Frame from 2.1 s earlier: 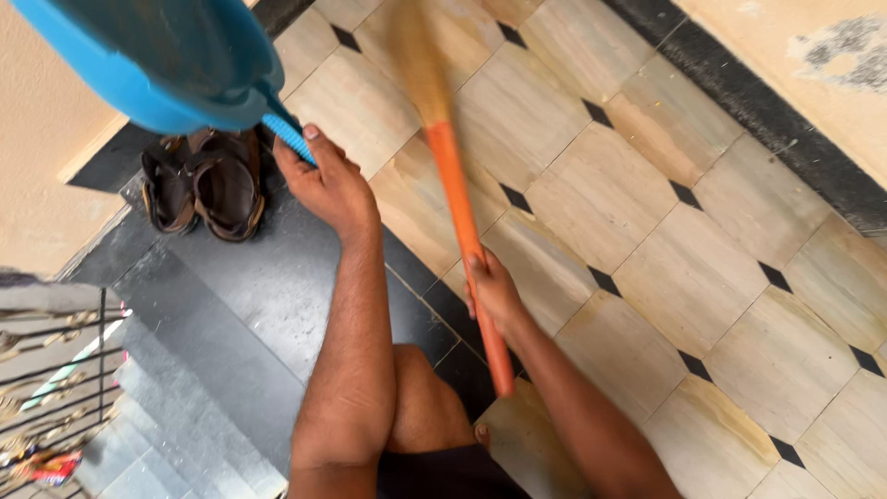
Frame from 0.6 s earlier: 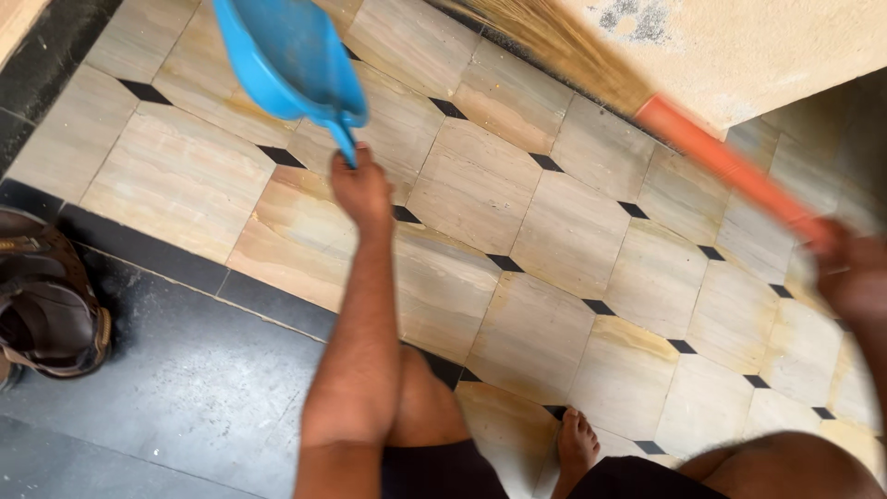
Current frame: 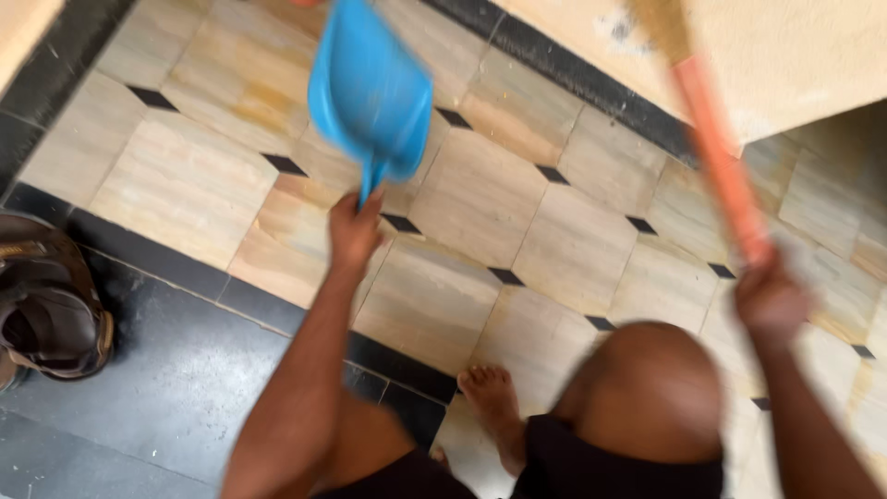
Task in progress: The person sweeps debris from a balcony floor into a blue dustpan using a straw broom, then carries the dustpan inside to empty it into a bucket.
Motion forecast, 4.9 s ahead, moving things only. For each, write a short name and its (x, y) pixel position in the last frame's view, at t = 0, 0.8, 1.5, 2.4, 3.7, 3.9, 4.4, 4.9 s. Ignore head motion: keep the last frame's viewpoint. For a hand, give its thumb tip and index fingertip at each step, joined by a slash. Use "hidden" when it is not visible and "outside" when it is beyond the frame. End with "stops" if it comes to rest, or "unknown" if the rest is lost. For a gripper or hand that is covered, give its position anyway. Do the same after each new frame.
blue plastic dustpan: (370, 100) (375, 233) (367, 226) stops
straw broom with orange handle: (689, 76) (369, 146) (351, 140) (315, 80) (428, 77) (324, 113) (375, 116) (413, 93)
orange flower pot with soil: (305, 3) (305, 3) (305, 3) outside outside outside outside outside
left hand: (381, 189)/(381, 203) (364, 295)/(370, 310) (241, 21)/(230, 64) (273, 21)/(264, 26) (175, 33)/(163, 40) (165, 21)/(148, 20) outside (122, 30)/(111, 33)
right hand: (744, 264)/(759, 252) (501, 236)/(499, 221) (499, 185)/(507, 165) (422, 154)/(438, 155) (486, 196)/(496, 212) (411, 230)/(417, 232) (452, 237)/(459, 236) (466, 221)/(474, 222)

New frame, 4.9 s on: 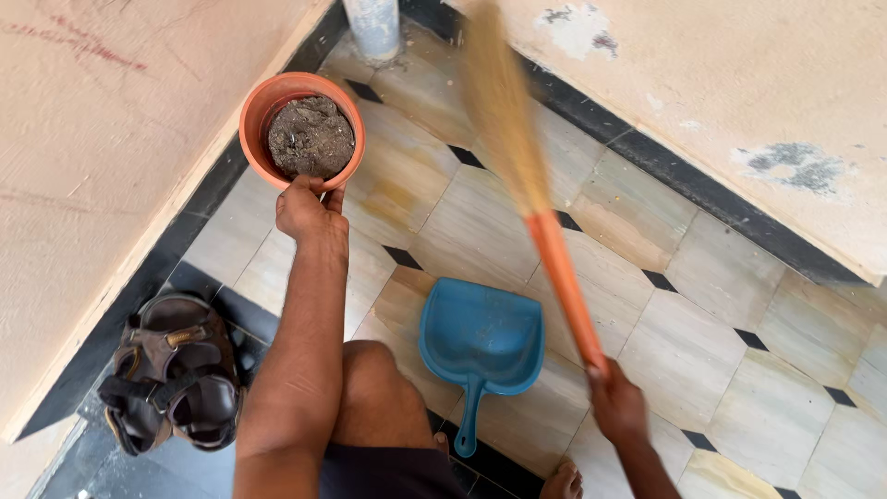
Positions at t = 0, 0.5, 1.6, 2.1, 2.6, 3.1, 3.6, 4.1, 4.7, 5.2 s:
straw broom with orange handle: (543, 226) (433, 98) (504, 211) (547, 230) (614, 256) outside outside outside outside (859, 428)
orange flower pot with soil: (302, 133) (239, 164) (244, 150) (338, 140) (404, 105) (423, 100) (475, 135) stops
left hand: (315, 181)/(305, 182) (266, 208)/(258, 207) (270, 200)/(263, 195) (341, 187)/(332, 175) (397, 146)/(392, 134) (400, 117)/(395, 111) (485, 175)/(474, 156) (516, 231)/(504, 211) (487, 246)/(475, 224) (497, 243)/(485, 220)
right hand: (590, 365)/(592, 358) (471, 271)/(463, 264) (551, 338)/(546, 352) (589, 353)/(595, 360) (655, 384)/(655, 394) outside outside outside outside outside

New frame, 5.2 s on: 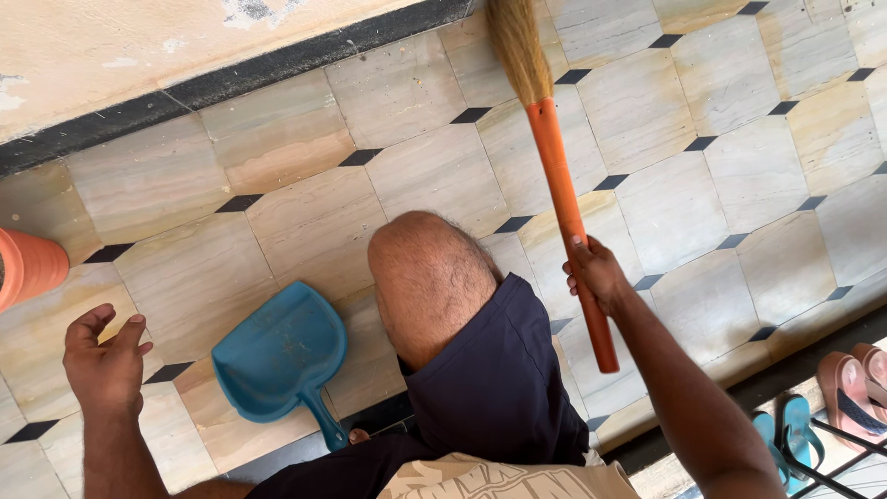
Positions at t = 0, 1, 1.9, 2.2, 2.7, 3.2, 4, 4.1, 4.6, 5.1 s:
blue plastic dustpan: (281, 355) (281, 355) (281, 355) (281, 355) (281, 355) (281, 355) (282, 331) (270, 324) (13, 361) outside
straw broom with orange handle: (542, 114) (571, 210) (574, 150) (615, 138) (600, 140) (526, 239) (366, 205) (355, 196) (333, 330) (425, 281)
left hand: (137, 320)/(111, 313) (194, 264)/(170, 249) (193, 280)/(175, 269) (222, 283)/(205, 268) (238, 301)/(237, 299) (322, 408)/(300, 441) (330, 378)/(333, 392) (316, 374)/(323, 381) (92, 411)/(80, 406) (42, 353)/(22, 358)
right hand: (574, 234)/(568, 242) (638, 339)/(656, 317) (608, 284)/(576, 295) (644, 289)/(604, 306) (648, 300)/(607, 328) (573, 353)/(576, 339) (467, 281)/(467, 254) (464, 277)/(463, 244) (444, 340)/(440, 321) (494, 344)/(497, 329)

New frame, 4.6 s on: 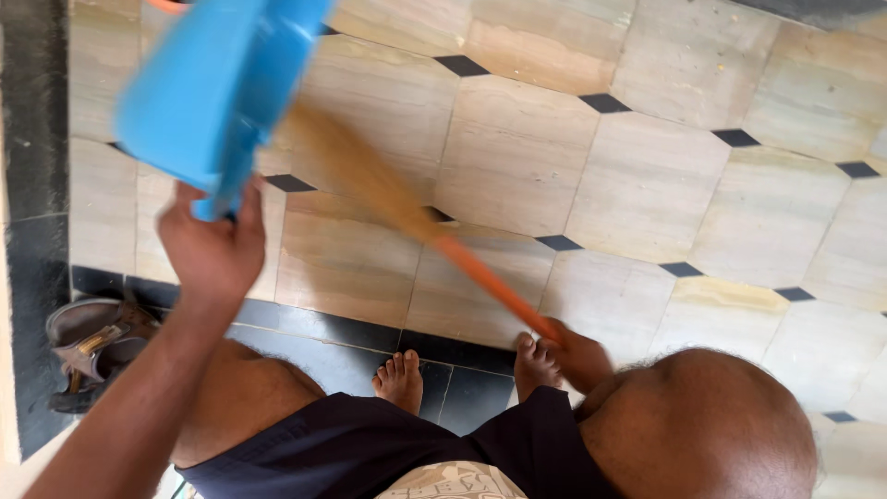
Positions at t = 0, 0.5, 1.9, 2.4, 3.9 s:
blue plastic dustpan: (222, 90) (210, 44) (337, 3) outside (448, 197)
straw broom with orange handle: (449, 247) (559, 262) (473, 253) (460, 216) (619, 235)
left hand: (265, 196)/(257, 184) (257, 104)/(240, 97) (375, 87)/(366, 94) (340, 64)/(335, 81) (375, 237)/(371, 240)
right hand: (553, 332)/(555, 310) (591, 365)/(597, 351) (570, 354)/(577, 349) (565, 343)/(567, 330) (629, 358)/(641, 364)

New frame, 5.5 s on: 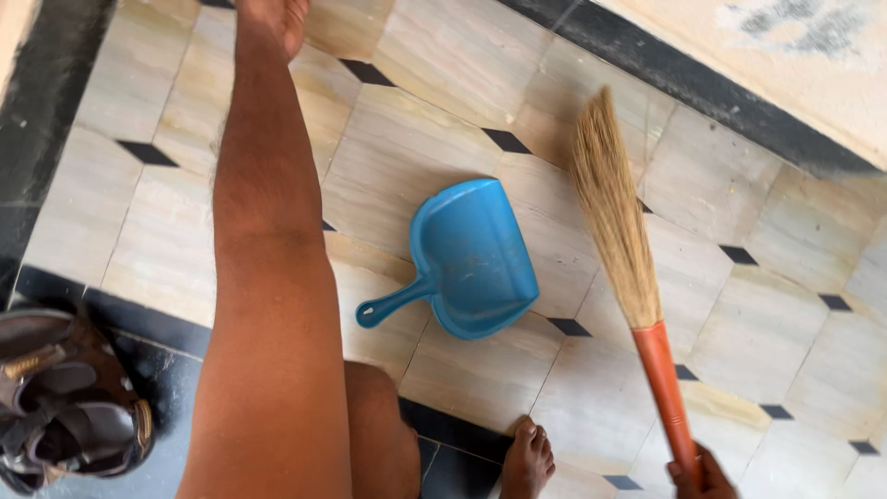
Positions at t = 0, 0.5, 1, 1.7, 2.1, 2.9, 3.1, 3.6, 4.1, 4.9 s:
blue plastic dustpan: (470, 261) (466, 255) (382, 197) (491, 107) (540, 90) (589, 106) (583, 102) (600, 125) (617, 117) (610, 78)
straw broom with orange handle: (651, 340) (443, 175) (565, 266) (594, 296) (585, 336) (620, 402) (668, 433) (719, 494) outside (577, 354)
right hand: (664, 449)/(683, 426) (544, 272)/(556, 237) (633, 370)/(640, 359) (617, 389)/(623, 391) (604, 439)/(610, 427) (619, 487)/(624, 480) outside outside outside (610, 448)/(615, 448)

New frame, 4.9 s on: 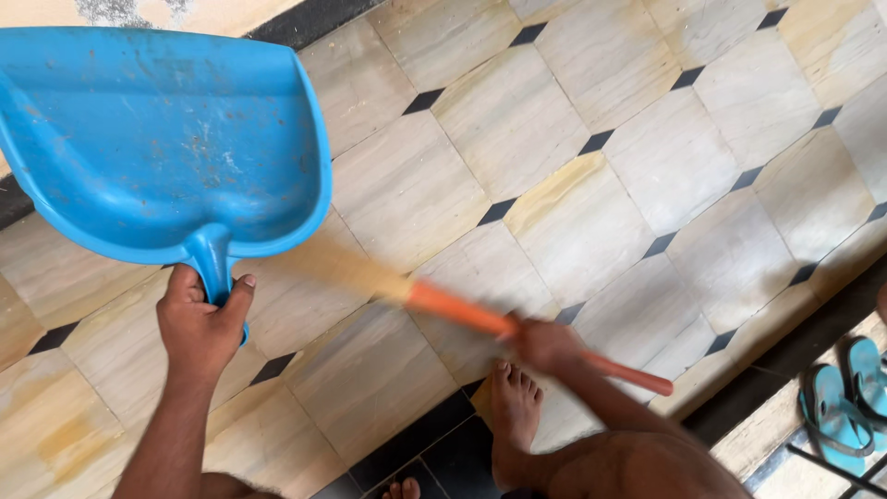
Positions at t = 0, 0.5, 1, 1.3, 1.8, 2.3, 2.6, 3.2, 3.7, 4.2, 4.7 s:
blue plastic dustpan: (169, 152) (173, 152) (208, 74) outside (412, 5) (494, 89) (467, 97) (476, 84) (437, 66) (398, 32) (407, 39)
straw broom with orange handle: (423, 297) (451, 257) (547, 190) (469, 173) (495, 145) (562, 157) (580, 116) (530, 29) outside outside outside
left hand: (246, 280)/(223, 277) (251, 271)/(226, 278) (256, 229)/(223, 218) (254, 176)/(213, 150) (362, 132)/(340, 111) (418, 154)/(416, 140) (405, 170)/(400, 155) (421, 165)/(412, 151) (400, 153)/(388, 139) (385, 132)/(371, 123) (389, 137)/(376, 130)
right hand: (513, 325)/(528, 313) (528, 295)/(534, 281) (603, 248)/(609, 241) (543, 232)/(551, 231) (564, 186)/(577, 185) (623, 192)/(635, 189) (639, 170)/(646, 178) (568, 100)/(579, 107) (548, 62)/(555, 75) (504, 19)/(514, 38) (523, 50)/(535, 56)

